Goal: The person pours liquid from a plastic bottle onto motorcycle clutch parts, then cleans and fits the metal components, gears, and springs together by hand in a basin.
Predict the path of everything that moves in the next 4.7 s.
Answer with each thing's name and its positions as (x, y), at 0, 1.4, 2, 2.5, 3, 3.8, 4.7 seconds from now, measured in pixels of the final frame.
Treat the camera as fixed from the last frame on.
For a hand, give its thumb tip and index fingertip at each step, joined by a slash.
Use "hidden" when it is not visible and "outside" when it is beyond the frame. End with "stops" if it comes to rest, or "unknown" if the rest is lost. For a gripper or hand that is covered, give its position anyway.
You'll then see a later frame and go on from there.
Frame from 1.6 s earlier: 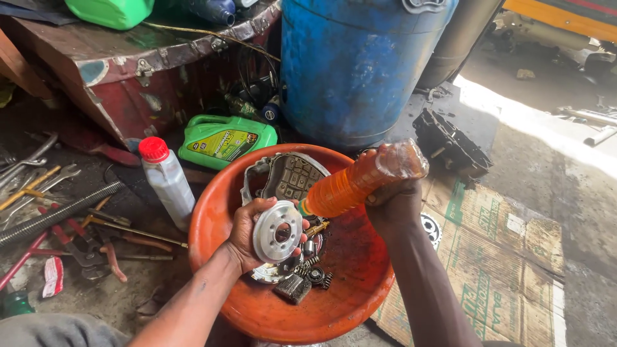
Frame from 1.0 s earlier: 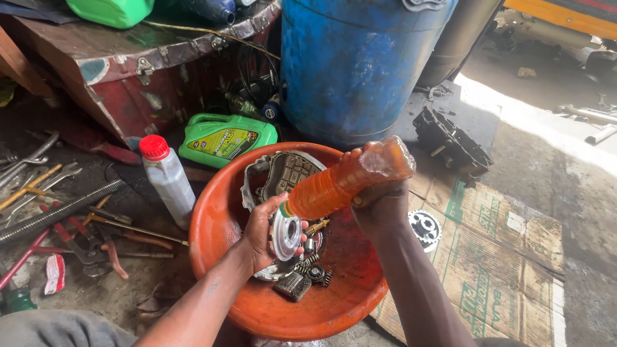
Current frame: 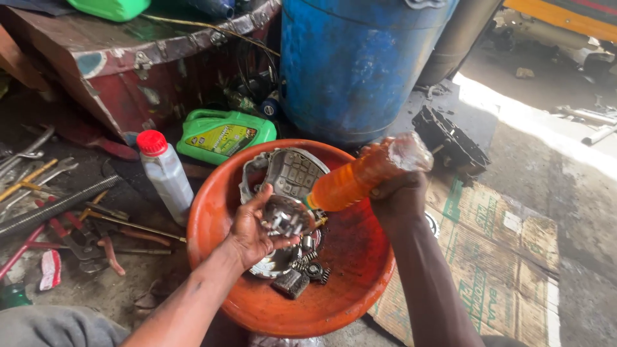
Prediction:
plastic bottle of orange liquid: (366, 173) (339, 174) (337, 179) (336, 177) (334, 180) (339, 183) (358, 177)
round silver clutch pressure plate: (285, 219) (284, 229) (286, 228) (288, 226) (283, 221) (274, 214) (271, 215)
left hand: (267, 183)/(286, 201) (272, 197)/(311, 208) (272, 197)/(308, 202) (272, 195)/(309, 204) (272, 189)/(305, 196) (256, 186)/(282, 193) (248, 194)/(284, 197)
right hand: (382, 181)/(386, 142) (369, 155)/(363, 146) (349, 182)/(354, 149) (350, 187)/(353, 146) (347, 188)/(345, 151) (351, 191)/(349, 154) (372, 181)/(378, 146)

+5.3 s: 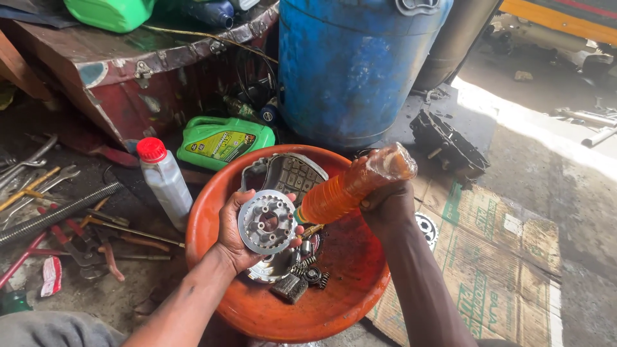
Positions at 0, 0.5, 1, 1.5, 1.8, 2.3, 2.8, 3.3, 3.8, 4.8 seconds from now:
round silver clutch pressure plate: (268, 223) (273, 228) (276, 230) (284, 232) (291, 232) (289, 235) (277, 228) (293, 207) (282, 205) (268, 224)
left hand: (248, 189)/(292, 197) (253, 199)/(296, 200) (261, 200)/(298, 202) (269, 202)/(301, 203) (272, 202)/(307, 210) (273, 203)/(308, 209) (279, 192)/(292, 208) (309, 230)/(285, 182) (294, 201)/(283, 191) (253, 194)/(282, 198)
right hand: (370, 189)/(372, 154) (373, 191)/(385, 152) (367, 188)/(373, 151) (365, 188)/(376, 151) (368, 172)/(376, 151) (369, 162)/(367, 151) (378, 168)/(379, 152) (376, 185)/(375, 170) (372, 182)/(364, 180) (370, 178)/(367, 162)

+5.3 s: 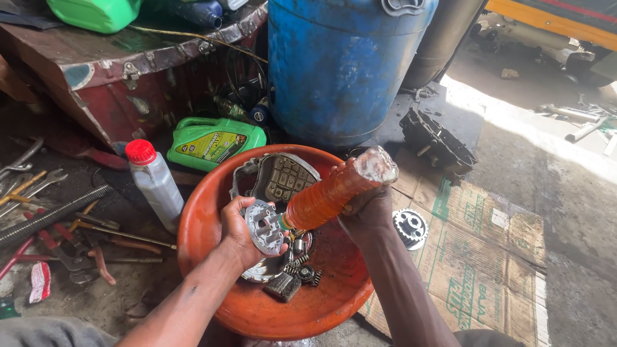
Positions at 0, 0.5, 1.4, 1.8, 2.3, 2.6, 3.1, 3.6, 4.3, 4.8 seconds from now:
left hand: (251, 198)/(273, 203) (265, 200)/(282, 207) (261, 201)/(285, 213) (265, 202)/(286, 214) (264, 204)/(292, 213) (262, 205)/(290, 210) (258, 204)/(290, 207) (256, 203)/(289, 205) (260, 198)/(281, 202) (251, 185)/(276, 208)
right hand: (348, 194)/(353, 163) (357, 171)/(349, 165) (349, 190)/(356, 161) (353, 185)/(355, 162) (369, 169)/(365, 160) (356, 187)/(361, 159) (361, 186)/(365, 161) (355, 191)/(359, 163) (349, 193)/(355, 166) (372, 169)/(366, 163)

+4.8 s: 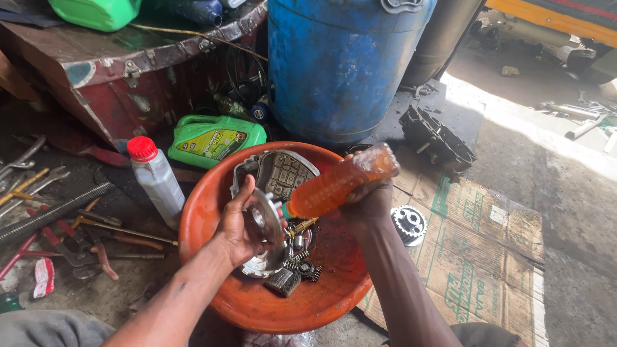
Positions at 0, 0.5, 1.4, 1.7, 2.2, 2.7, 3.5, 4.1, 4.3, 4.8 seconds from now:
plastic bottle of orange liquid: (340, 183) (339, 178) (348, 180) (360, 175) (354, 180) (447, 156) (450, 153) (458, 176) (445, 177) (392, 205)
round silver clutch pressure plate: (265, 218) (282, 226) (288, 220) (283, 201) (285, 208) (346, 180) (399, 188) (404, 203) stops
slotted metal clutch basket: (265, 260) (265, 260) (265, 260) (265, 260) (265, 260) (265, 260) (265, 260) (265, 260) (265, 260) (327, 220)
left hand: (247, 179)/(273, 202) (268, 203)/(279, 211) (269, 200)/(280, 205) (265, 201)/(269, 192) (268, 203)/(270, 189) (331, 173)/(330, 161) (377, 183)/(369, 180) (393, 172)/(388, 174) (360, 187)/(370, 182) (306, 232)/(304, 227)
right hand: (367, 163)/(361, 157) (350, 175)/(355, 149) (374, 161)/(364, 154) (379, 173)/(374, 156) (377, 173)/(366, 163) (475, 150)/(452, 143) (479, 150)/(453, 142) (484, 170)/(461, 164) (471, 170)/(449, 169) (408, 191)/(386, 200)

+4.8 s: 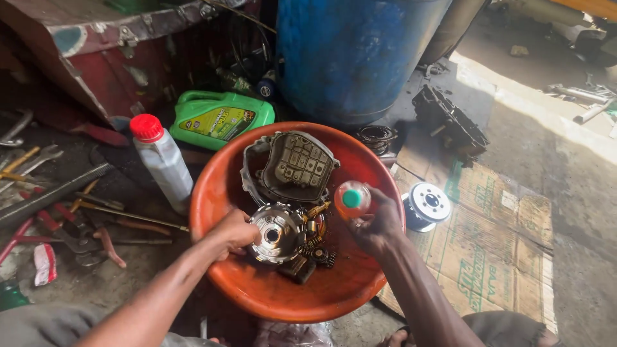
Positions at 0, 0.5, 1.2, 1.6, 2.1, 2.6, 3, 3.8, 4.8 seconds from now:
plastic bottle of orange liquid: (352, 200) (317, 209) (291, 207) (291, 202) (290, 196) (291, 192) (290, 206) (277, 211) (292, 192)
slotted metal clutch basket: (275, 234) (212, 234) (184, 255) (190, 270) (201, 268) stops
square metal valve cover: (300, 166) (300, 166) (300, 166) (300, 166) (238, 180) (227, 183) (179, 131) (137, 111) (141, 118)
ring-shaped metal engine casing: (260, 172) (260, 172) (260, 172) (260, 172) (260, 172) (260, 172) (260, 172) (260, 172) (199, 173)
left hand: (261, 239)/(259, 233) (231, 218)/(218, 207) (198, 238)/(184, 222) (206, 256)/(181, 242) (204, 169)/(208, 161) (214, 170)/(200, 166) (139, 112)/(128, 116) (134, 113)/(137, 138) (172, 166)/(185, 154)
right hand: (368, 184)/(346, 195) (333, 195)/(312, 198) (311, 192)/(288, 199) (313, 186)/(294, 194) (315, 179)/(293, 189) (316, 177)/(297, 186) (316, 191)/(293, 200) (303, 196)/(282, 207) (320, 175)/(302, 182)

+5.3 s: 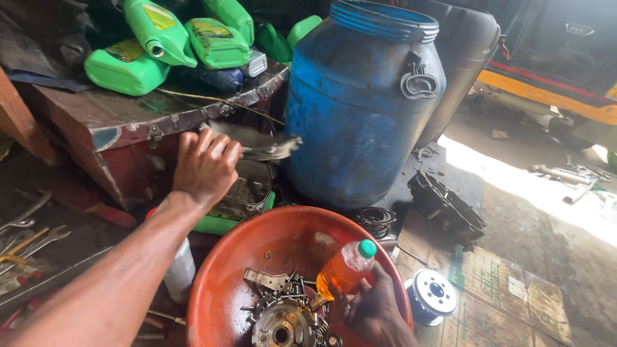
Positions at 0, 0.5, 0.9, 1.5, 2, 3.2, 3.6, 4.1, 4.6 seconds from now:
plastic bottle of orange liquid: (345, 270) (340, 263) (346, 276) (344, 269) (352, 238) (332, 255) stops
slotted metal clutch basket: (281, 330) (281, 330) (281, 330) (281, 330) (281, 330) outside outside (264, 324) (262, 333)
ring-shaped metal engine casing: (253, 144) (206, 177) stops
orange plastic basin: (300, 303) (300, 303) (296, 320) outside outside outside stops
left hand: (230, 156)/(232, 157) (250, 211)/(248, 204) outside outside outside outside outside/(276, 325) (259, 306)/(253, 289) (258, 312)/(252, 295)
right hand: (371, 258)/(342, 265) (364, 252)/(338, 259) (373, 260)/(346, 265) (370, 250)/(339, 260) (370, 225)/(351, 229) outside outside/(297, 334) outside outside/(302, 337)

